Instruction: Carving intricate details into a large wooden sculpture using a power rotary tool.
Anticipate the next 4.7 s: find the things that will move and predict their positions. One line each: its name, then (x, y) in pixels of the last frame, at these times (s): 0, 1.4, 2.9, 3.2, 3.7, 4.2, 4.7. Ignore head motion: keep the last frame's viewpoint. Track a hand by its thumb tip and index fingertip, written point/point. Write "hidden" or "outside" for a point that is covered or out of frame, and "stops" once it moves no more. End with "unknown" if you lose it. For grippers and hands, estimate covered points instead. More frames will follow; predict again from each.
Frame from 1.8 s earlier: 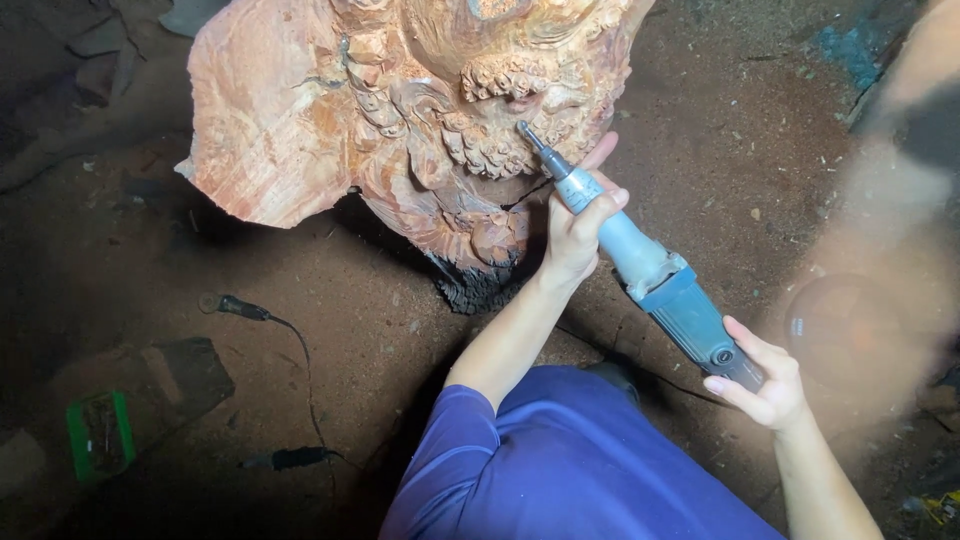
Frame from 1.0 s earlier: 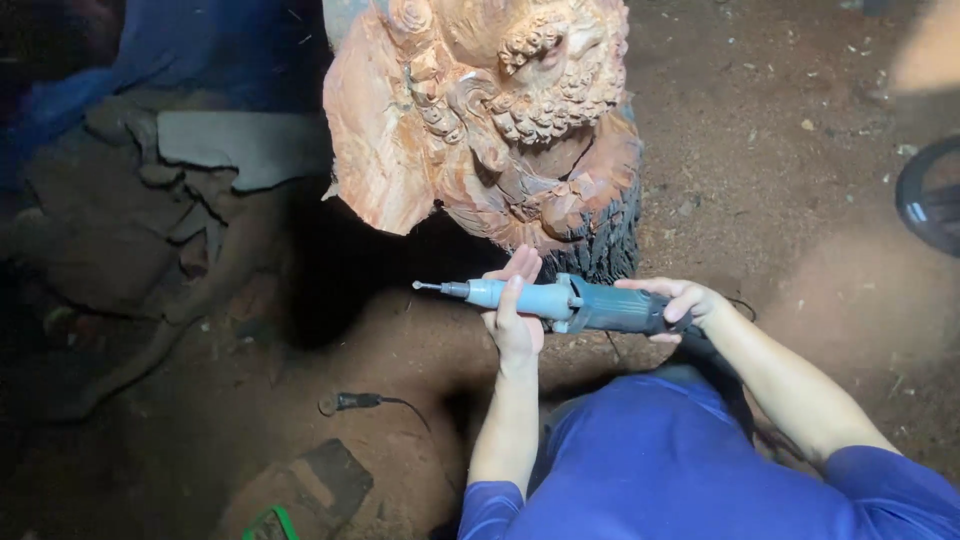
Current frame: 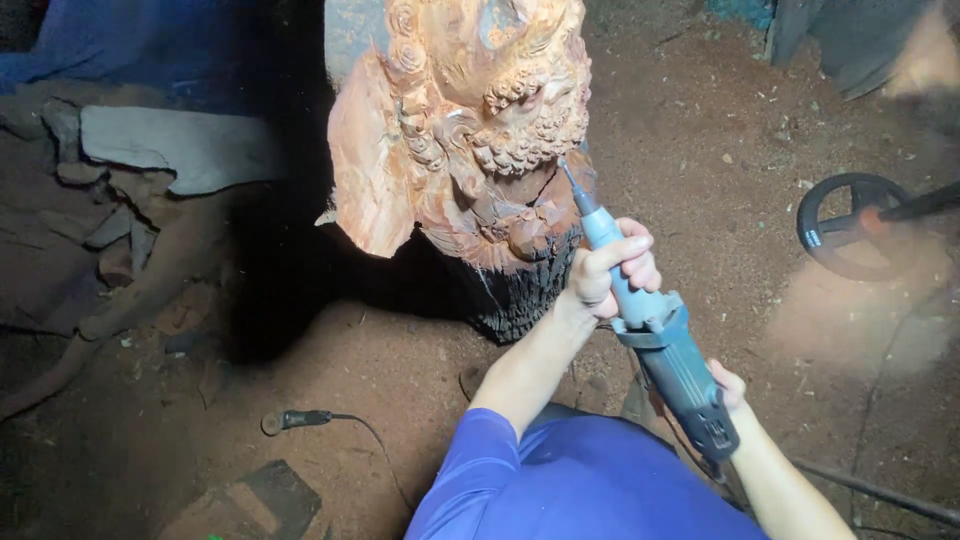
blue and silver rotary grinder: (651, 321) (597, 256) (588, 255) stops
left hand: (646, 243)/(645, 237) (594, 148)/(580, 154) (556, 169)/(556, 137) (558, 168)/(557, 136) (559, 171)/(554, 172) stops
right hand: (708, 396)/(670, 323) (632, 376)/(658, 301) (641, 363)/(651, 291) stops

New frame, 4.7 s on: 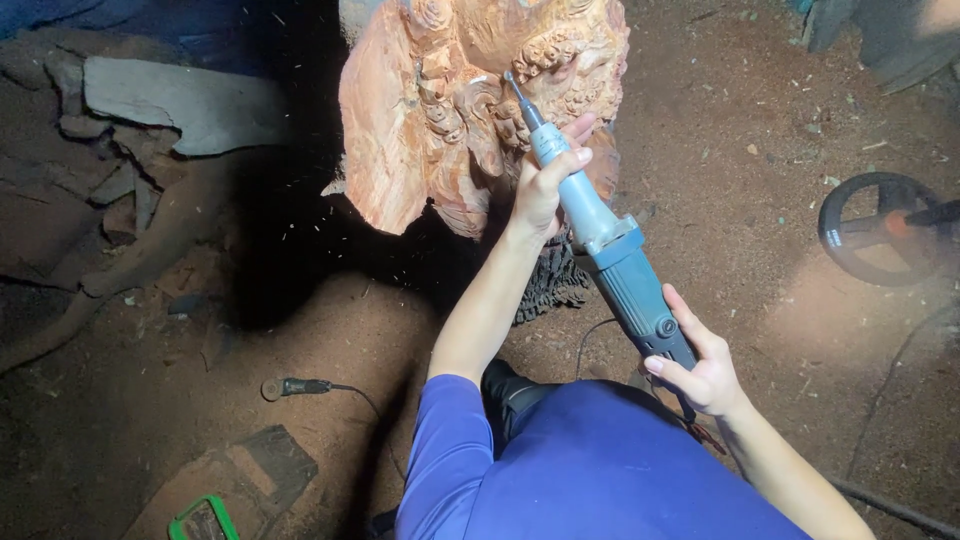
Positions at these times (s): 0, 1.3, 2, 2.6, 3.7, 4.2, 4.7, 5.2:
blue and silver rotary grinder: (612, 247) (622, 235) (627, 235) (628, 236) (624, 241) (647, 275) (651, 297) (613, 306)
left hand: (591, 151)/(584, 153) (588, 136)/(595, 122) (597, 141)/(590, 145) (595, 144)/(589, 150) (593, 147)/(587, 152) (638, 187)/(627, 189) (638, 206)/(629, 206) (622, 209)/(620, 196)
right hand: (650, 362)/(671, 294) (670, 355)/(686, 280) (678, 353)/(695, 280) (677, 352)/(692, 282) (669, 361)/(686, 294) (675, 374)/(697, 310) (713, 404)/(663, 334) (626, 417)/(641, 326)

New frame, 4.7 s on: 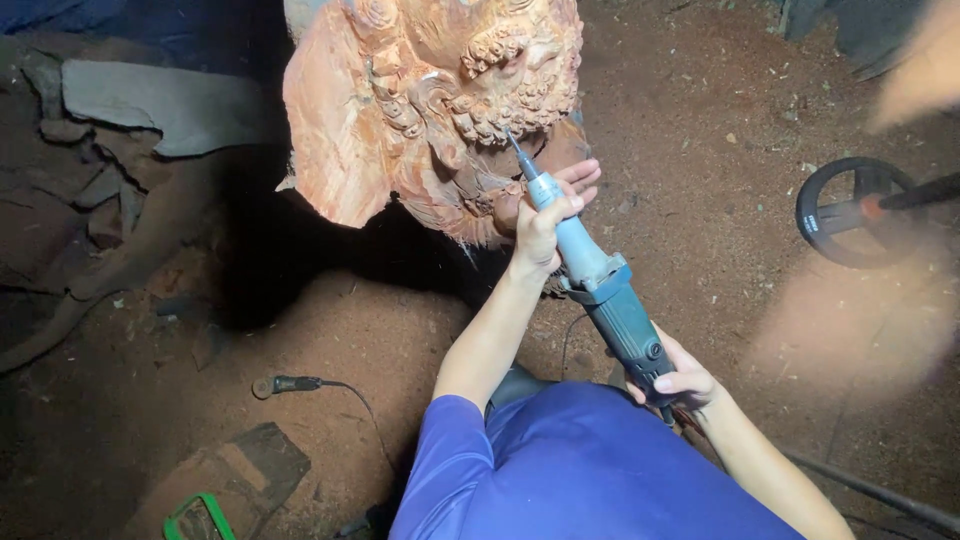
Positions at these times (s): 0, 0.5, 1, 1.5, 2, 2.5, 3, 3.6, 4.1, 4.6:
blue and silver rotary grinder: (602, 285) (568, 295) (520, 264) stops
left hand: (585, 198)/(578, 199) (573, 202)/(572, 190) (513, 173)/(517, 132) (517, 168)/(520, 127) (523, 168)/(524, 126) (524, 166)/(526, 126) (531, 174)/(529, 131) (520, 175)/(524, 130) stops
right hand: (661, 386)/(617, 320) (580, 401)/(595, 313) (532, 360)/(569, 289) (528, 358)/(566, 287) (519, 355)/(560, 288) (517, 354)/(558, 288) (509, 355)/(553, 292) (518, 354)/(558, 288) stops

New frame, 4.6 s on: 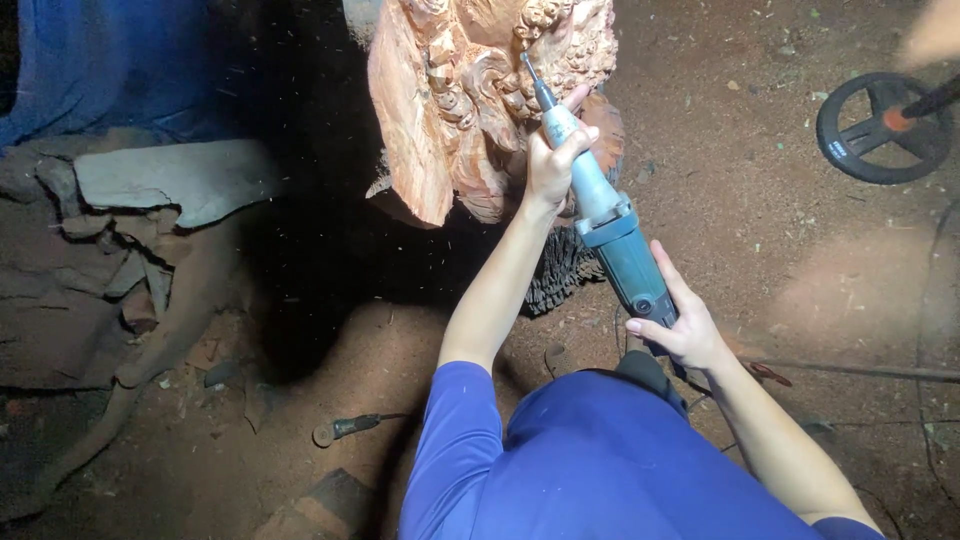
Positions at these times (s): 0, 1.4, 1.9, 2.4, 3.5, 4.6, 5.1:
blue and silver rotary grinder: (607, 226) (621, 231) (644, 209) (655, 203) (662, 199) stops
left hand: (594, 131)/(583, 86) (600, 130)/(592, 130) (608, 109)/(596, 108) (620, 94)/(602, 91) (620, 99)/(603, 95) (630, 99)/(618, 99) (635, 95)/(616, 83)
right hand: (630, 321)/(655, 243) (655, 327)/(676, 244) (701, 309)/(711, 234) (716, 306)/(721, 229) (724, 303)/(727, 226) stops

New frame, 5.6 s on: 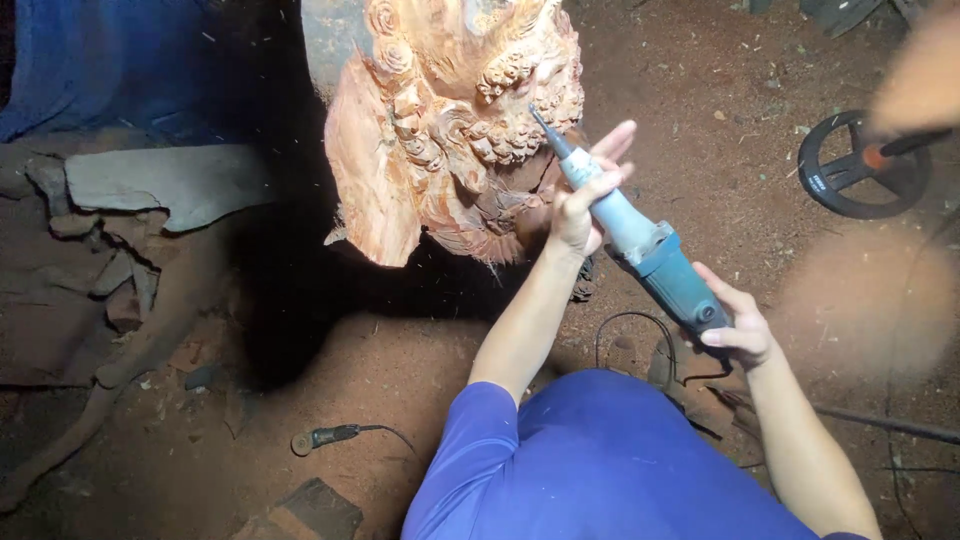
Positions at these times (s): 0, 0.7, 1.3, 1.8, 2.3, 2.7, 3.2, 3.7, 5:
blue and silver rotary grinder: (651, 252) (669, 226) (652, 204) (655, 201) (667, 218) (655, 206) (654, 204) (660, 199) (668, 182)
left hand: (622, 171)/(620, 174) (612, 159)/(591, 124) (589, 135)/(591, 138) (595, 131)/(590, 130) (612, 153)/(615, 151) (597, 135)/(596, 128) (595, 135)/(596, 133) (597, 135)/(598, 136) (596, 127)/(579, 101)
right hand: (703, 339)/(695, 267) (746, 302)/(731, 238) (733, 280)/(718, 220) (732, 278)/(717, 216) (744, 287)/(724, 230) (732, 281)/(718, 222) (736, 278)/(721, 219) (743, 273)/(726, 214) (757, 246)/(730, 186)

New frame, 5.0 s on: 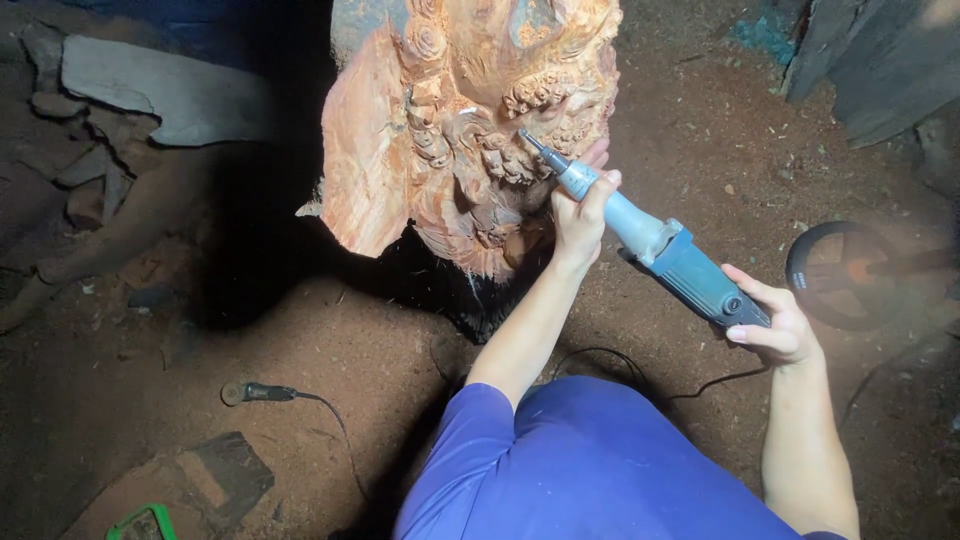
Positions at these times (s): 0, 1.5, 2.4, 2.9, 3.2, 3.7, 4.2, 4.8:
blue and silver rotary grinder: (666, 249) (663, 248) (654, 254) (696, 291) (764, 273) (760, 274) (648, 364) (642, 301)
left hand: (613, 175)/(604, 143) (612, 173)/(612, 159) (609, 177)/(605, 145) (753, 206)/(751, 201) (690, 199)/(730, 215) (655, 332)/(672, 315) (687, 284)/(696, 273) (666, 200)/(633, 181)
right hand: (732, 336)/(723, 270) (725, 337)/(719, 270) (709, 341)/(710, 276) (688, 347)/(655, 305) (760, 344)/(702, 287) (781, 358)/(700, 293) (627, 432)/(617, 400) (646, 412)/(672, 347)

